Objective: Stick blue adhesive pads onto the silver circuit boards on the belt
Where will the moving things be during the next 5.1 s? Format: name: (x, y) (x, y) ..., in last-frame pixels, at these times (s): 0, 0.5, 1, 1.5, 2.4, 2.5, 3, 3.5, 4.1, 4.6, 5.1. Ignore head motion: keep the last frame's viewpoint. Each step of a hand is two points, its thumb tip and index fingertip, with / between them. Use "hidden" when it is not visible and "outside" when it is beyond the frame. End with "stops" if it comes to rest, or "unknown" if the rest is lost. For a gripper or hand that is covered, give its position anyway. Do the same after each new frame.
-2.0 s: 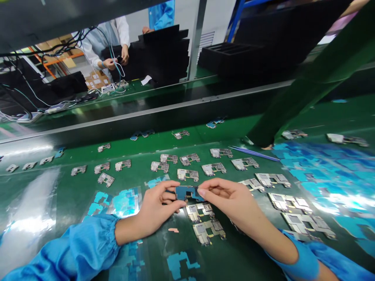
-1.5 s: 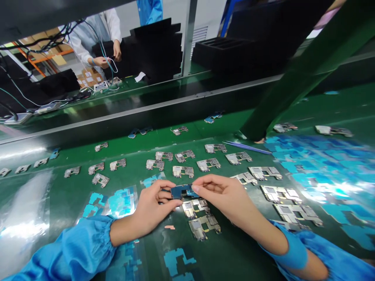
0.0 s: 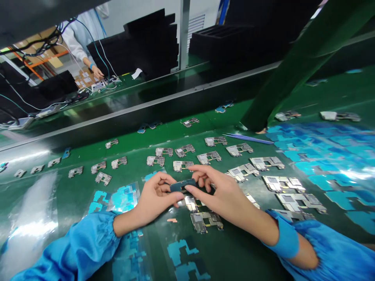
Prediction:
circuit board with blue pad: (183, 185) (144, 139) (198, 121) stops
silver circuit board: (183, 165) (183, 165) (183, 165) (183, 165) (188, 174) (188, 172) (191, 172) stops
blue adhesive pad: hidden hidden hidden (191, 170) (194, 162) (193, 165) (191, 171) stops
clear plastic backing sheet: (185, 255) (165, 224) (168, 204) (172, 219) (175, 229) stops
left hand: (185, 196)/(174, 185) (141, 138)/(138, 137) (177, 222)/(167, 215) outside/(188, 266) (181, 181)/(181, 173) (183, 179)/(184, 171) (190, 182)/(186, 165) (192, 187)/(187, 168) (192, 184)/(185, 170) stops
right hand: (190, 183)/(188, 170) (187, 267)/(158, 234) (179, 212)/(177, 207) (202, 179)/(205, 172) (203, 160)/(205, 156) (201, 163)/(205, 162) (198, 168)/(202, 171) (200, 170)/(203, 172) (200, 170)/(203, 174) (200, 170)/(201, 174) (199, 171)/(204, 171)

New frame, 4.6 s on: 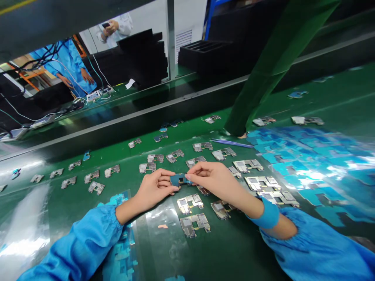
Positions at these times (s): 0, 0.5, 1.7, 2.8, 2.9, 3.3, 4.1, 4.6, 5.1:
silver circuit board: (180, 180) (180, 180) hidden (129, 149) stops
silver circuit board: (135, 143) (135, 143) (135, 143) (135, 143) (152, 136) (159, 135) (162, 189) (164, 193) (166, 192)
blue adhesive pad: (180, 180) (179, 179) hidden (129, 149) stops
blue adhesive pad: hidden hidden hidden (182, 159) (183, 159) (190, 155) (172, 185) (172, 190) (173, 190)
clear plastic backing sheet: (166, 236) (166, 236) (167, 196) (162, 216) stops
left hand: (180, 189)/(174, 178) (180, 188)/(173, 175) (138, 149)/(141, 145) (161, 175)/(162, 166) (154, 145)/(151, 137) (162, 143)/(155, 137) (170, 197)/(166, 176) (173, 203)/(170, 184) (173, 202)/(169, 185)
right hand: (186, 176)/(188, 179) (186, 177)/(190, 177) (179, 201)/(184, 191) (190, 166)/(192, 168) (193, 164)/(192, 166) (199, 155)/(195, 156) (181, 183)/(183, 185) (179, 188)/(183, 191) (179, 186)/(183, 191)

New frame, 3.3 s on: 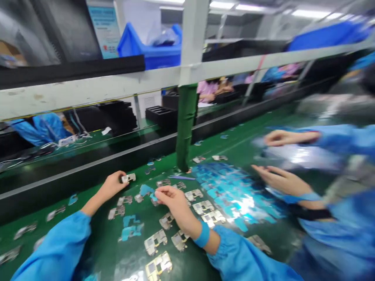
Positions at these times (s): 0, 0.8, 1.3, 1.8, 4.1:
silver circuit board: (128, 178) (123, 226) (122, 230) (122, 228) (70, 195)
blue adhesive pad: (149, 193) (124, 224) (123, 229) (124, 227) (70, 195)
left hand: (132, 184)/(127, 179) (138, 238)/(136, 217) (140, 244)/(139, 225) (141, 243)/(138, 226) (84, 184)/(80, 180)
right hand: (154, 192)/(155, 193) (146, 219)/(148, 222) (145, 225)/(149, 229) (144, 224)/(149, 228) (143, 244)/(140, 228)

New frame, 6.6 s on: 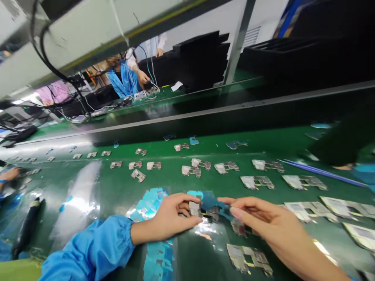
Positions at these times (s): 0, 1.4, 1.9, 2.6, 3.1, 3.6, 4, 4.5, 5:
silver circuit board: (202, 211) (207, 209) (211, 209) (210, 208) (209, 209) (209, 209) (207, 209) (203, 208) (203, 208)
blue adhesive pad: (216, 205) (210, 204) (213, 207) (211, 206) (211, 208) (210, 208) (208, 207) (204, 208) (203, 207)
left hand: (205, 222)/(200, 203) (207, 225)/(200, 208) (207, 226)/(200, 208) (207, 225)/(201, 209) (209, 230)/(201, 208) stops
right hand: (231, 209)/(231, 213) (219, 210)/(221, 219) (218, 213)/(221, 217) (222, 214)/(225, 224) (222, 215)/(222, 223) (221, 217)/(222, 224) (221, 216)/(222, 223) (221, 216)/(222, 222) (218, 214)/(221, 221)

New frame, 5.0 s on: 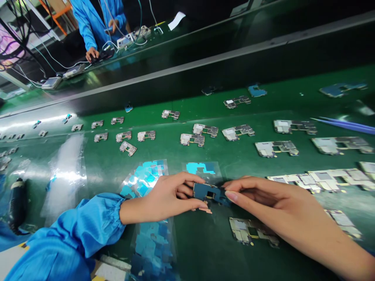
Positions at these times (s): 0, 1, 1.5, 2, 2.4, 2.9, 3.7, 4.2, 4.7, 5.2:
silver circuit board: (209, 194) (217, 194) (221, 195) (199, 156) (163, 104) (177, 96) stops
silver circuit board: (171, 115) (171, 115) (171, 115) (171, 115) (171, 115) (171, 115) (171, 115) (171, 115) (233, 97) (224, 129)
blue adhesive pad: (210, 193) (219, 193) (222, 194) (199, 156) (163, 104) (177, 96) stops
blue adhesive pad: (200, 168) (200, 168) (200, 168) (200, 168) (200, 168) (199, 164) (198, 174) (198, 182) (232, 161) (276, 134)
clear plastic backing sheet: (206, 210) (206, 210) (206, 210) (206, 210) (206, 210) (207, 205) (197, 180) (203, 208) (194, 200) (194, 200)
left hand: (210, 210)/(202, 184) (208, 208)/(201, 186) (210, 209)/(202, 188) (193, 163)/(185, 158) (165, 91)/(160, 85) (208, 191)/(205, 160) (207, 181)/(205, 176) (197, 181)/(217, 183) (215, 112)/(217, 106) (218, 139)/(214, 123)
right hand: (225, 192)/(225, 197) (225, 192)/(225, 199) (229, 194)/(231, 202) (234, 192)/(230, 187) (244, 200)/(231, 165) (214, 172)/(203, 159) (224, 181)/(213, 173) (216, 185)/(219, 168) (291, 176)/(260, 171) (369, 142)/(321, 145)

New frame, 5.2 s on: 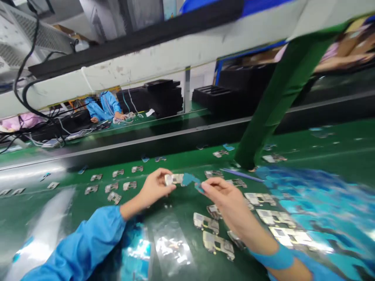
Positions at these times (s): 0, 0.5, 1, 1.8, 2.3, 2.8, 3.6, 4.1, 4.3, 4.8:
silver circuit board: (175, 180) (171, 215) (172, 215) stops
blue adhesive pad: (192, 182) (176, 216) (178, 219) stops
left hand: (176, 186)/(173, 175) (178, 232)/(173, 210) (178, 234)/(174, 213) stops
right hand: (203, 184)/(205, 186) (178, 211)/(186, 219) (180, 212)/(187, 219) (180, 213)/(186, 219) (182, 213)/(187, 219) (181, 214)/(186, 219) (181, 214)/(187, 221) (180, 213)/(186, 220) (180, 214)/(186, 221) (179, 211)/(187, 219)

